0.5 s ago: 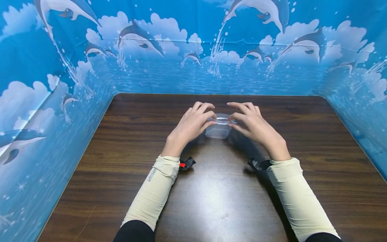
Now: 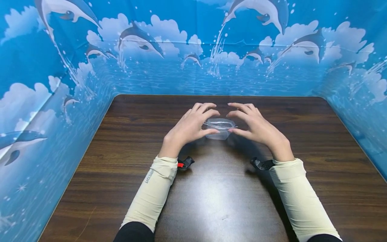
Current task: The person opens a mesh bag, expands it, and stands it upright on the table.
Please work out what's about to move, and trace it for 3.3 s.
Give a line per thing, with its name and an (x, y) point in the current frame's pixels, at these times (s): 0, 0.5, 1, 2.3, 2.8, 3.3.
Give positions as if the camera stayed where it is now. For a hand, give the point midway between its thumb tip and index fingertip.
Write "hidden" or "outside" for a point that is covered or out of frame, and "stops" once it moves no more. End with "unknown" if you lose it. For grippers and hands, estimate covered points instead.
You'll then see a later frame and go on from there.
small translucent mesh bag: (219, 129) (221, 133) (220, 138) (220, 129) (219, 125) (218, 131)
right hand: (224, 126) (225, 125) (224, 127) (225, 130) (226, 127) (224, 135)

